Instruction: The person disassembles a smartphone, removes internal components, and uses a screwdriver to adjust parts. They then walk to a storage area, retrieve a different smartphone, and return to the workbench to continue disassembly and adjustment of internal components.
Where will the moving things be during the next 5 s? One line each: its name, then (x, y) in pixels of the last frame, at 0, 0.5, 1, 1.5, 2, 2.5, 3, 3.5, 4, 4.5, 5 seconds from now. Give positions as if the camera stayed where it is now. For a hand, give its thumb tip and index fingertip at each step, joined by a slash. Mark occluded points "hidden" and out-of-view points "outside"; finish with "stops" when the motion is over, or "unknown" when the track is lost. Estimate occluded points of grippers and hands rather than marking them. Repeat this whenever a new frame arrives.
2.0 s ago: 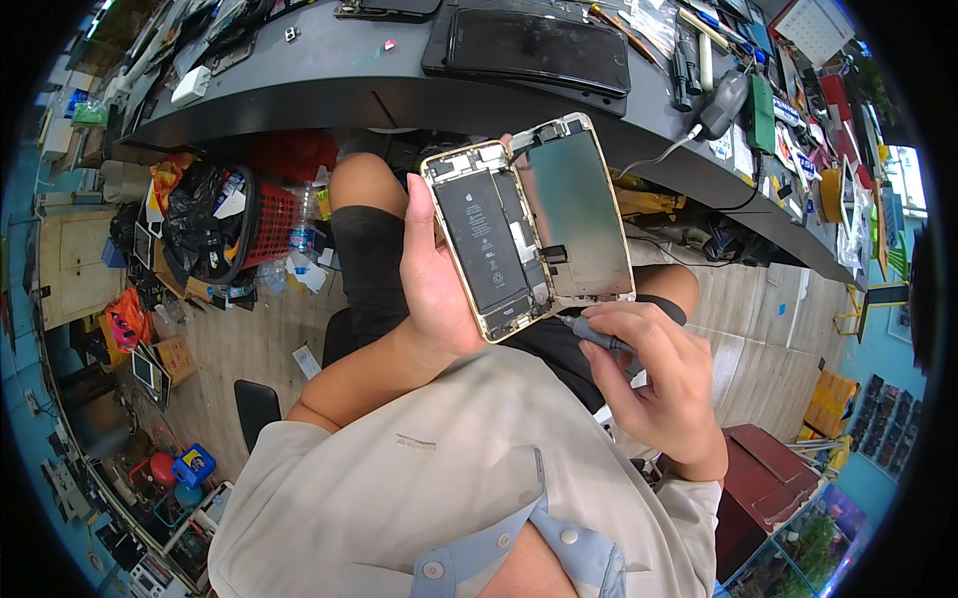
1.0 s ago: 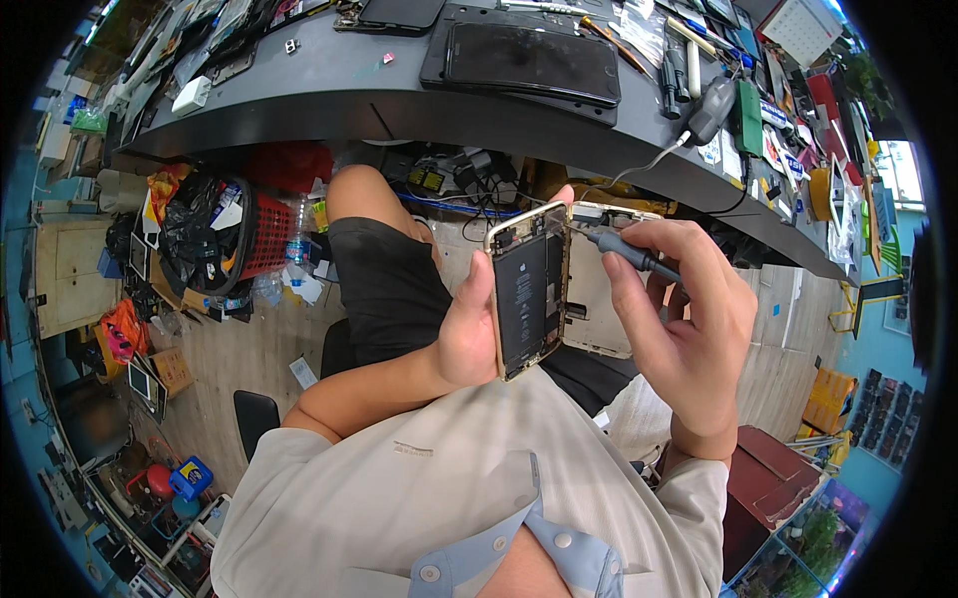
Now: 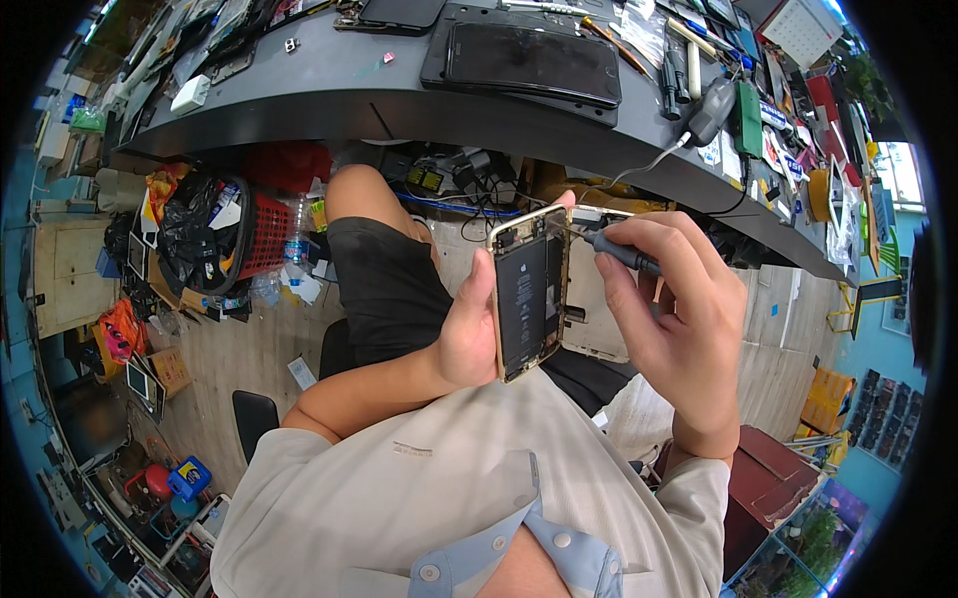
opened gold smartphone: (542, 290) (543, 290) (543, 288) (544, 287) (540, 271) (523, 251) (526, 256) (543, 287) (543, 289) stops
gray precision screwdriver: (626, 254) (625, 248) (626, 249) (627, 249) (629, 308) (603, 337) (614, 335) (618, 256) stops
left hand: (466, 231)/(560, 201) (463, 223)/(558, 201) (470, 224)/(564, 198) (466, 219)/(563, 199) (450, 198)/(553, 180) (421, 185)/(526, 157) (426, 192)/(536, 163) (460, 221)/(557, 195) (462, 223)/(558, 196) (487, 237)/(574, 214) (482, 228)/(572, 206)
right hand: (606, 254)/(618, 236) (605, 258)/(612, 215) (607, 262)/(613, 208) (611, 262)/(626, 219) (615, 313)/(629, 273) (592, 348)/(601, 321) (603, 343)/(615, 323) (600, 264)/(616, 239) (600, 263)/(615, 238) (594, 258)/(604, 216) (592, 272)/(605, 214)

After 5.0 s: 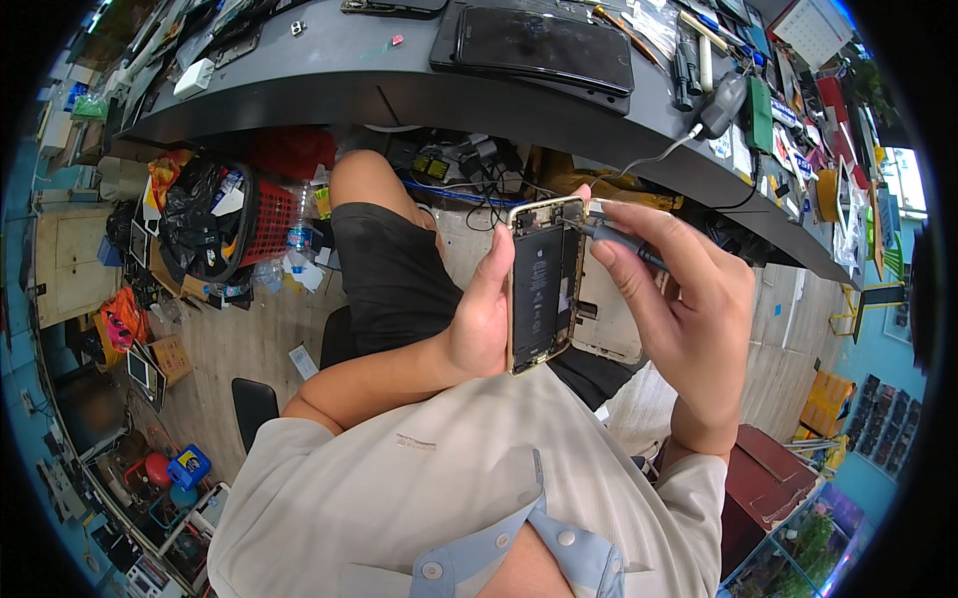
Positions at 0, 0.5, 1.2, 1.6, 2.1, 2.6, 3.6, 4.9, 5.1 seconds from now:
opened gold smartphone: (554, 283) (556, 282) (535, 250) (526, 240) (538, 266) (538, 279) (546, 257) (565, 290) (569, 290)
gray precision screwdriver: (629, 244) (629, 245) (613, 343) (606, 337) (661, 181) (635, 161) (688, 221) (664, 165) (733, 186)
left hand: (490, 213)/(582, 194) (485, 203)/(586, 193) (432, 180)/(544, 154) (417, 175)/(525, 144) (452, 218)/(557, 167) (494, 253)/(561, 187) (458, 193)/(554, 164) (489, 215)/(582, 204) (490, 214)/(578, 203)
right hand: (602, 261)/(617, 201) (608, 258)/(621, 210) (607, 356)/(615, 319) (601, 351)/(606, 321) (592, 266)/(591, 239) (570, 231)/(571, 219) (613, 278)/(607, 258) (644, 220)/(631, 173) (730, 200)/(729, 157)

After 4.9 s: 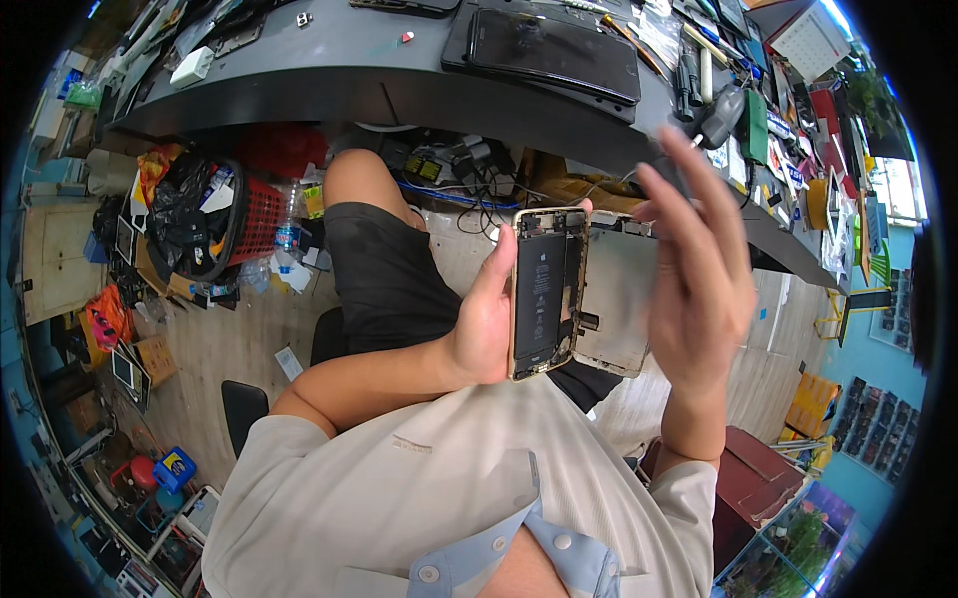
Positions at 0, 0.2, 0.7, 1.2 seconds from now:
gray precision screwdriver: (671, 173) (735, 196) (686, 63) hidden
left hand: (492, 218)/(582, 208) (494, 217)/(578, 207) (480, 215)/(561, 201) (476, 211)/(560, 198)
right hand: (648, 226)/(640, 180) (731, 208)/(733, 168) (669, 76)/(665, 52) (680, 59)/(693, 61)

